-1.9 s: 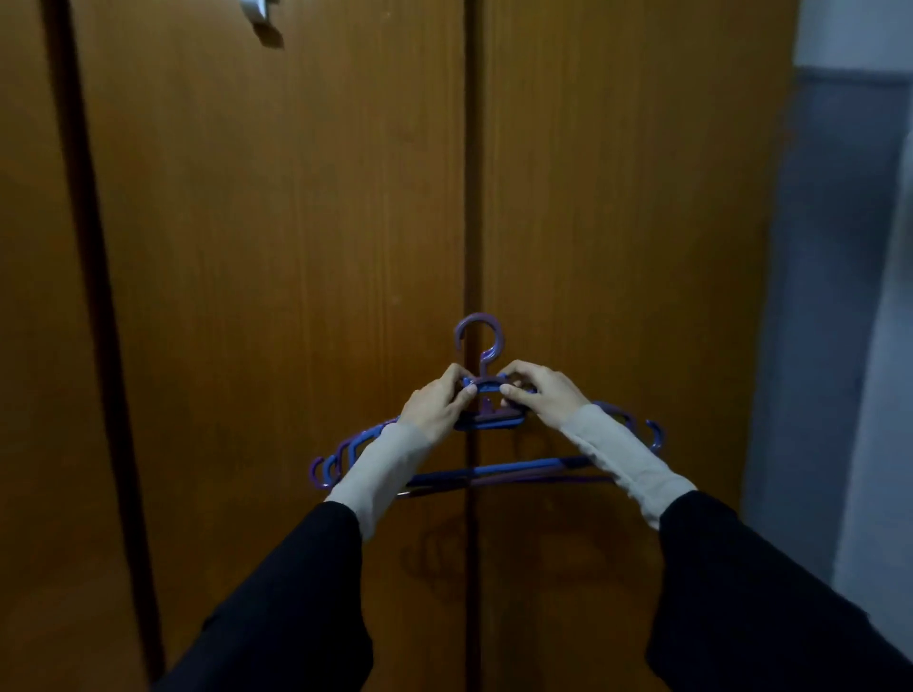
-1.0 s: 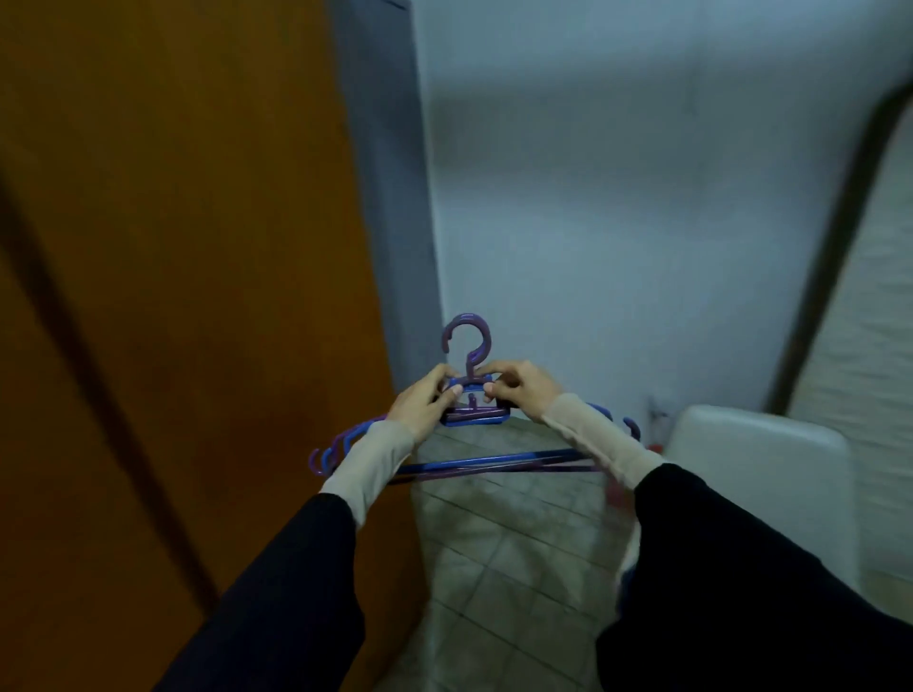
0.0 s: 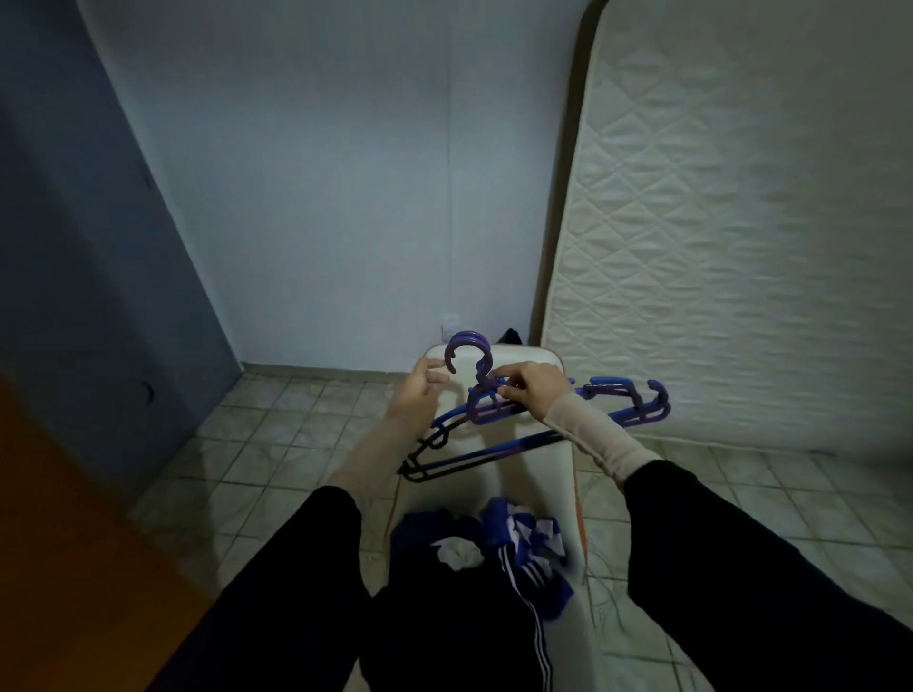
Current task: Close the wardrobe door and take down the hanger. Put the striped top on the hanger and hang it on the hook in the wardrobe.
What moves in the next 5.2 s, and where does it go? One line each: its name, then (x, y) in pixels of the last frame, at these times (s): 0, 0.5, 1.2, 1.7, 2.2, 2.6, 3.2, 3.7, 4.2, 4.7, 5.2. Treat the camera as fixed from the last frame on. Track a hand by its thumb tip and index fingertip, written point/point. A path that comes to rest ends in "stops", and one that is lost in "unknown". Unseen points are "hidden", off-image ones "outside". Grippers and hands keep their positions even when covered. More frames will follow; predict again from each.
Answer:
bunch of blue and purple plastic hangers: (502, 412) (493, 402) (468, 437) (462, 453) (468, 457) (486, 453) stops
blue and white striped polo shirt: (531, 545) (531, 545) (531, 545) (531, 545) (531, 545) (531, 545) (526, 528) (533, 525) (531, 461) (509, 333) (486, 266)
left hand: (429, 389)/(443, 371) (444, 397)/(459, 371) (437, 447)/(445, 429) (422, 468)/(433, 440) (428, 477)/(433, 453) (457, 491)/(467, 487) (502, 540)/(490, 533) (516, 507)/(510, 506) (514, 414)/(506, 415) (503, 274)/(496, 271) (480, 162)/(474, 163)
right hand: (499, 387)/(489, 376) (495, 406)/(484, 401) (474, 452)/(465, 446) (466, 462)/(458, 457) (473, 465)/(470, 447) (495, 477)/(490, 473) (506, 542)/(514, 540) (529, 508)/(530, 508) (522, 419)/(527, 411) (515, 282)/(520, 276) (502, 183)/(515, 169)

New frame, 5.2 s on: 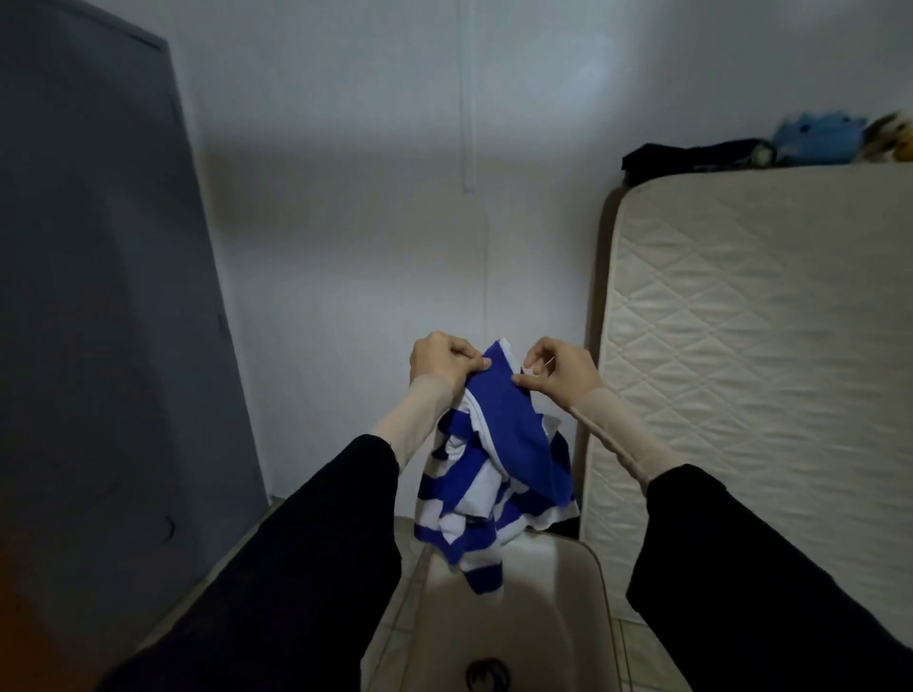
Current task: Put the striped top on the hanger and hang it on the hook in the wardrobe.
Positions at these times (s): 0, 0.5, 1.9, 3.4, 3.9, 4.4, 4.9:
blue and white striped polo shirt: (491, 471) (463, 472) (533, 516) (410, 573) (396, 656) (410, 690) (413, 691)
left hand: (488, 361)/(483, 361) (461, 356)/(454, 361) (489, 378)/(501, 373) (401, 447)/(401, 450) (386, 553)/(387, 547) (400, 591)/(400, 592) (405, 593)/(405, 595)
right hand: (511, 381)/(524, 367) (512, 387)/(516, 380) (561, 386)/(560, 362) (477, 470)/(478, 462) (482, 621)/(479, 615) outside (516, 686)/(517, 677)

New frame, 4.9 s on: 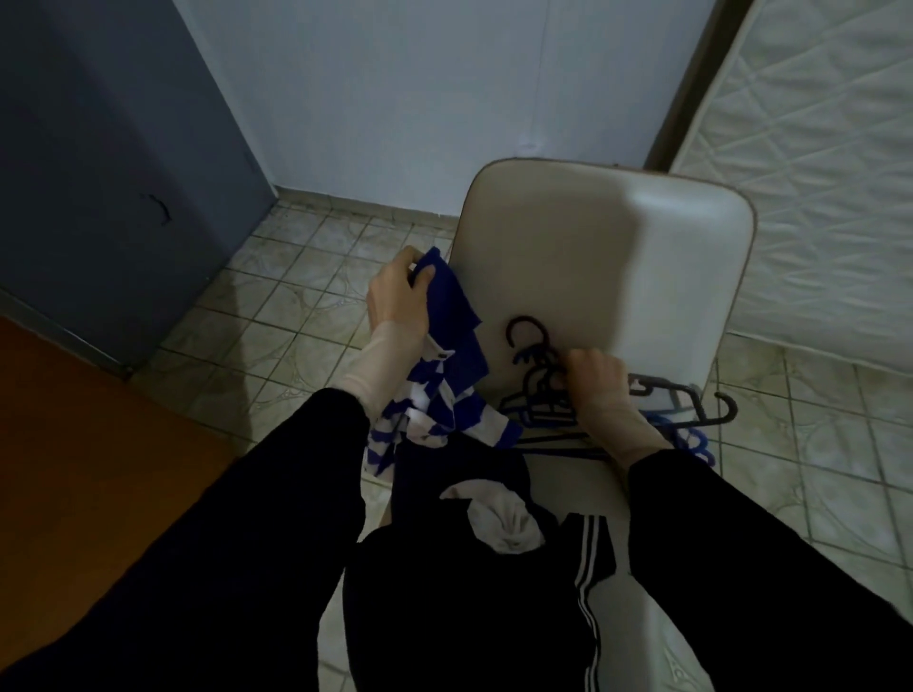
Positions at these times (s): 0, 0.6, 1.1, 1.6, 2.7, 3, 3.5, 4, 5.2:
dark brown plastic hanger: (562, 387) (642, 197) outside outside outside outside outside outside hidden
blue and white striped polo shirt: (438, 374) (394, 236) (275, 98) (152, 71) (107, 126) (58, 98) (91, 21) (128, 143) outside
left hand: (424, 261)/(425, 266) outside outside outside outside unknown
right hand: (568, 372)/(568, 364) (654, 125)/(638, 136) outside outside outside outside outside outside outside

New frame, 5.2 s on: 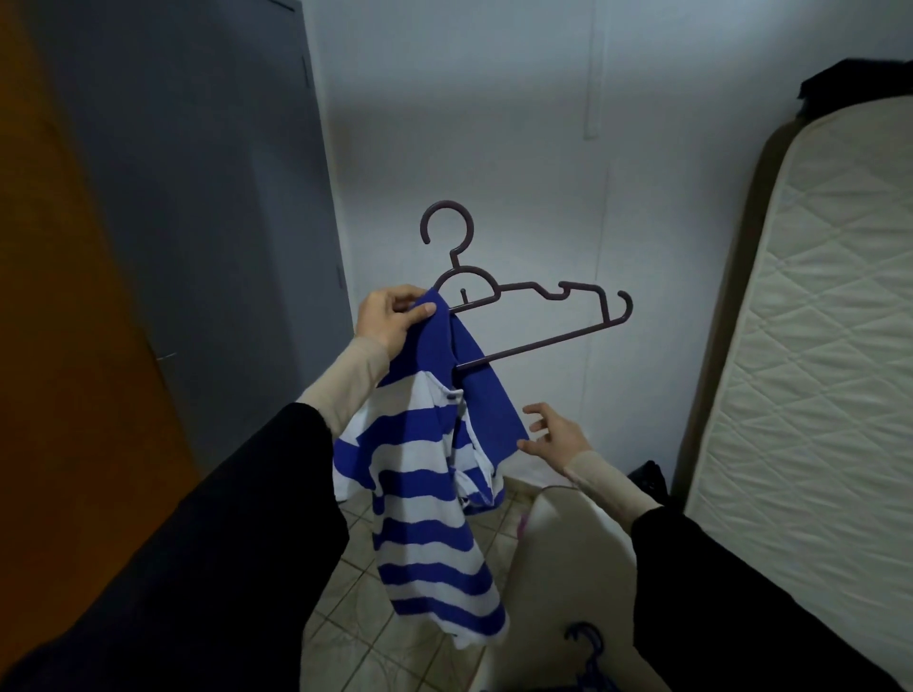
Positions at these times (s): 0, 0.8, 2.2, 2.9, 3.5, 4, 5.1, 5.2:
dark brown plastic hanger: (469, 310) (454, 354) (490, 389) (528, 374) (574, 387) (594, 388) (576, 436) (571, 443)
blue and white striped polo shirt: (431, 464) (454, 487) (485, 485) (523, 496) (572, 520) (581, 519) (552, 545) (553, 551)
left hand: (433, 305)/(433, 298) (419, 347)/(426, 338) (455, 369)/(461, 369) (492, 356)/(496, 357) (502, 333)/(503, 336) (512, 330)/(519, 332) (535, 416)/(537, 407) (532, 427)/(536, 419)
right hand: (515, 440)/(523, 413) (592, 393)/(589, 383) (590, 335)/(587, 338) (556, 372)/(552, 336) (588, 357)/(585, 353) (615, 355)/(614, 342) (605, 451)/(609, 427) (606, 463)/(606, 446)

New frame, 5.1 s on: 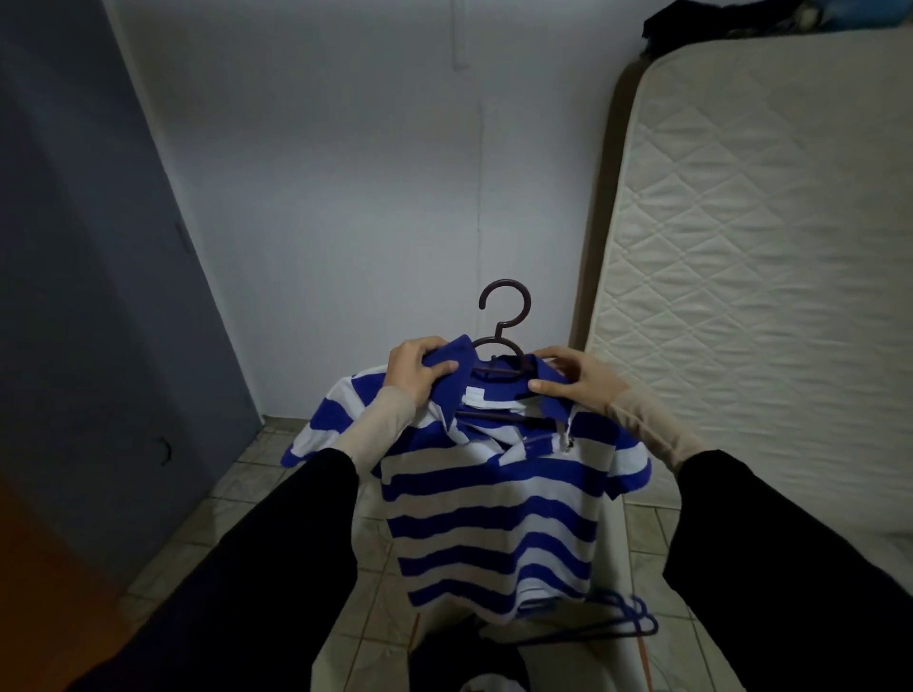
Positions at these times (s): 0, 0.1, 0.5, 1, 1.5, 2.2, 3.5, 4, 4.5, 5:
dark brown plastic hanger: (495, 375) (489, 384) (505, 412) (526, 398) (532, 401) (526, 400) stops
blue and white striped polo shirt: (488, 485) (489, 490) (519, 516) (530, 499) (535, 500) (534, 503) (534, 493) stops
left hand: (454, 363)/(455, 353) (453, 374)/(455, 365) (470, 410)/(470, 401) (491, 409)/(490, 402) (495, 413)/(493, 407) (486, 415)/(484, 407) (524, 461)/(522, 462) (527, 467)/(527, 470) (528, 457)/(529, 460) (525, 471)/(528, 471)
right hand: (527, 385)/(526, 361) (528, 396)/(525, 380) (533, 403)/(542, 414) (538, 406)/(542, 407) (541, 411)/(548, 412) (551, 418)/(550, 407) (556, 484)/(565, 484) (552, 482)/(562, 484) (541, 471)/(549, 474) (535, 480)/(541, 485)

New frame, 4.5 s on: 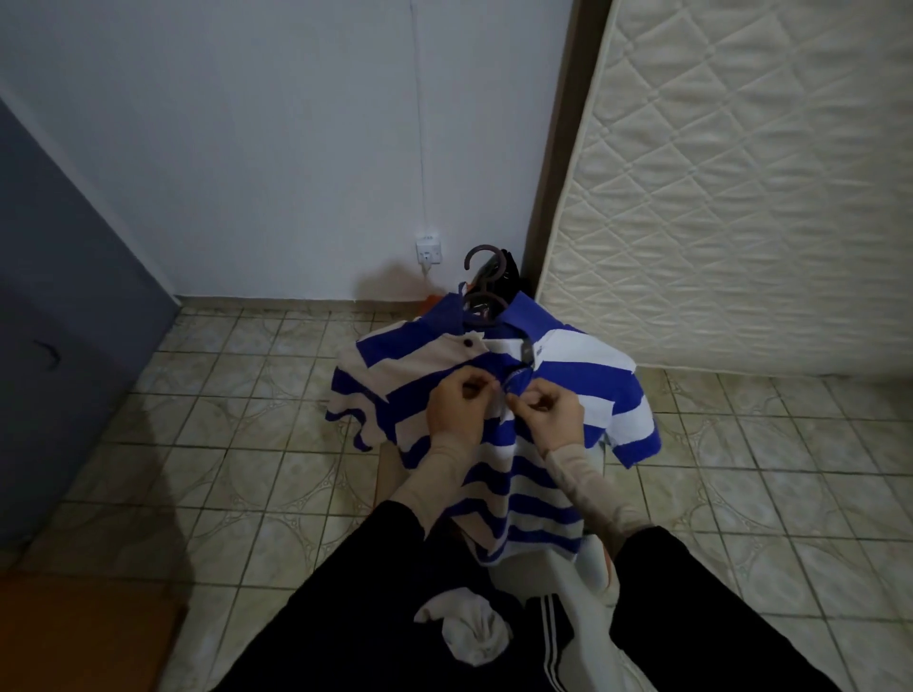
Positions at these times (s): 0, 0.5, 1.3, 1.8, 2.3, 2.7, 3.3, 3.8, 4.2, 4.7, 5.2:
left hand: (492, 381)/(493, 384) (488, 398)/(492, 398) (499, 406)/(492, 392) (493, 374)/(490, 371) (486, 380)/(479, 367) (477, 342)/(474, 340) (494, 330)/(491, 333) (494, 341)/(492, 343) (494, 339)/(493, 339) (499, 347)/(495, 338) (489, 343)/(491, 338)
right hand: (509, 397)/(521, 406) (501, 408)/(509, 417) (506, 401)/(509, 400) (512, 382)/(511, 382) (521, 377)/(520, 375) (505, 354)/(530, 360) (508, 347)/(514, 340) (505, 355)/(506, 346) (512, 353)/(508, 348) (505, 350)/(505, 342) (504, 348)/(506, 347)

